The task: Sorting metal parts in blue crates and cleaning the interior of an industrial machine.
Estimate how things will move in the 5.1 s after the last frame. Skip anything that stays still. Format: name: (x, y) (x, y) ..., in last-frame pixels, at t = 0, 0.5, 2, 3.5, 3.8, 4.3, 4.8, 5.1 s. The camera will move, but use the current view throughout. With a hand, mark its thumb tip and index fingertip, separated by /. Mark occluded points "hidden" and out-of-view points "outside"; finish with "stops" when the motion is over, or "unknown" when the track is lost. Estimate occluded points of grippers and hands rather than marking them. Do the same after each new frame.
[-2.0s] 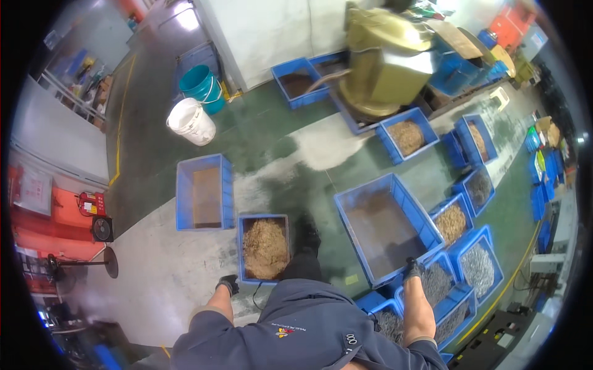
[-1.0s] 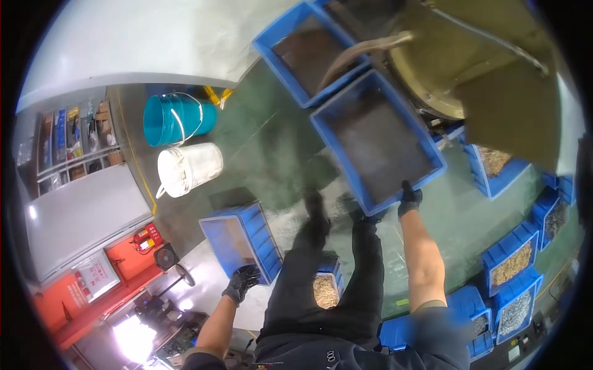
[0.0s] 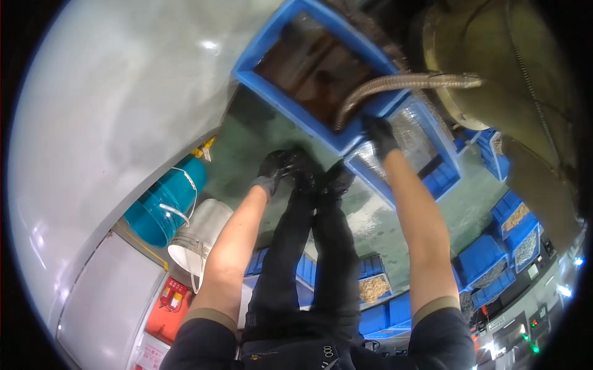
blue plastic crate with thin residue: (408, 153) (408, 153) (408, 153) (314, 99) (317, 81) stops
blue plastic crate with dark sludge: (318, 74) (320, 80) (278, 133) (257, 159) (264, 159) (268, 215) (370, 277) (425, 298)
corrugated drain hose: (400, 81) (401, 80) (424, 92) (395, 66) stops
left hand: (288, 159)/(292, 153) (306, 114)/(305, 116) (263, 173)/(260, 169) (257, 202)/(253, 195) (245, 192)/(242, 188) (243, 245)/(236, 234) (307, 281)/(300, 263) (372, 299)/(367, 282)
right hand: (362, 124)/(362, 118) (344, 91)/(348, 95) (379, 143)/(386, 139) (382, 117)/(379, 112) (318, 177)/(322, 172) (333, 226)/(332, 223) (407, 304)/(410, 295) (430, 319)/(434, 312)

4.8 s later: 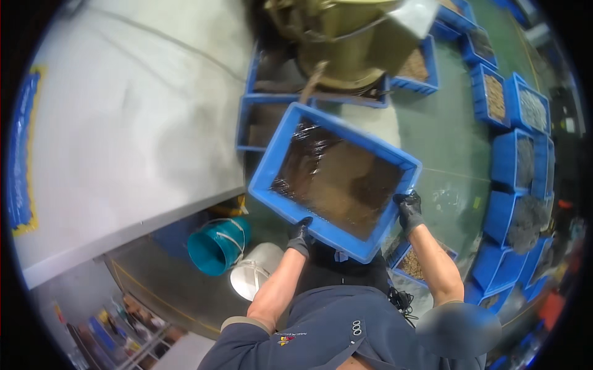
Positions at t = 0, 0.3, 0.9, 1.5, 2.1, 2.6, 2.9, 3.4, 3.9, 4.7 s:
blue plastic crate with dark sludge: (335, 181) (392, 175) (466, 181) (445, 182) (356, 194) (276, 246) (254, 251) (241, 260) stops
left hand: (311, 219)/(306, 214) (358, 202)/(355, 200) (409, 144)/(403, 144) (381, 189)/(375, 191) (327, 247)/(330, 247) (296, 291)/(301, 287) (294, 279)/(295, 277) (284, 286)/(287, 284) (287, 277)/(285, 283) (287, 275)/(288, 275)
right hand: (399, 197)/(398, 191) (447, 203)/(447, 196) (506, 220)/(507, 215) (505, 175)/(503, 173) (402, 108)/(400, 104) (232, 180)/(236, 172) (199, 217)/(203, 211) (184, 232)/(187, 227) (178, 251)/(183, 245) (177, 268)/(179, 258)

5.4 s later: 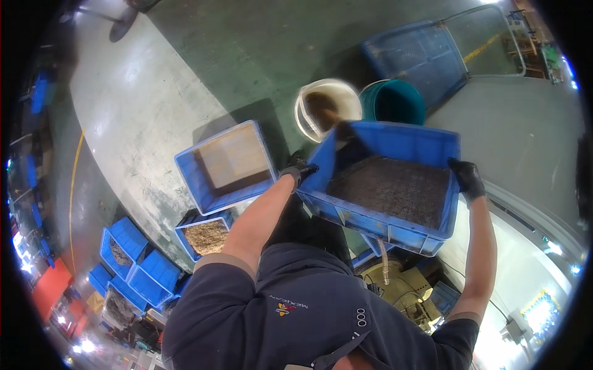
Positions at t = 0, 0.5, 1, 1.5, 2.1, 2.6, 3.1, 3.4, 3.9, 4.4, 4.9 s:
blue plastic crate with dark sludge: (382, 187) (385, 183) (387, 180) (390, 179) (391, 177) (392, 175) (395, 173) (382, 170) (371, 185) (373, 204) (370, 279)
left hand: (317, 171)/(302, 152) (316, 168)/(304, 153) (318, 168)/(305, 152) (323, 168)/(312, 155) (322, 171)/(308, 156) (324, 170)/(313, 156) (326, 166)/(314, 152) (313, 167)/(300, 153) (315, 158)/(308, 157) (325, 166)/(325, 156) (380, 224)/(372, 210)
right hand: (452, 159)/(451, 167) (452, 151)/(453, 159) (452, 140)/(456, 154) (455, 140)/(456, 147) (453, 135)/(455, 143) (454, 137)/(458, 144) (455, 132)/(458, 142) (447, 143)/(449, 149) (414, 219)/(414, 216) (390, 248)/(392, 242) (349, 315)/(350, 310)

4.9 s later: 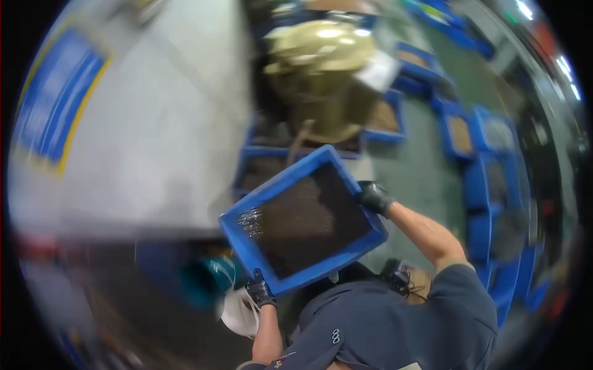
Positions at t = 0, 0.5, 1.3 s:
blue plastic crate with dark sludge: (304, 220) (432, 220) (517, 261)
left hand: (257, 270)/(258, 278) (373, 196)/(359, 196) (499, 222)/(492, 220)
right hand: (358, 197)/(355, 193) (465, 252)/(465, 250) (530, 293)/(527, 295)

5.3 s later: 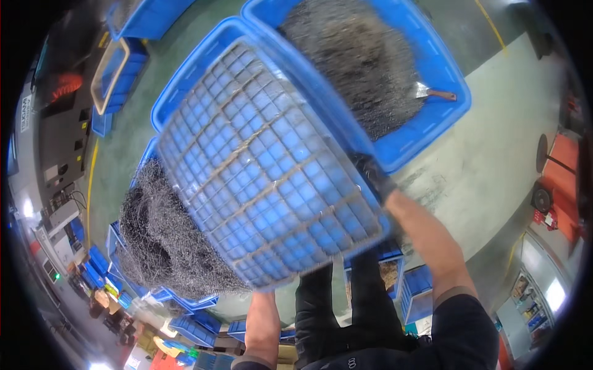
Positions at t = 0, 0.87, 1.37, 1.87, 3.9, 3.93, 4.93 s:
blue plastic crate with dark sludge: (269, 166) (254, 168) (227, 163) (215, 157) (244, 275) (247, 269) (252, 367)
right hand: (348, 160)/(338, 158) (334, 159)/(325, 155) (342, 164)/(328, 155) (357, 149)/(337, 145) (426, 300)/(417, 297) (440, 287)/(431, 287) (190, 308)/(187, 285)

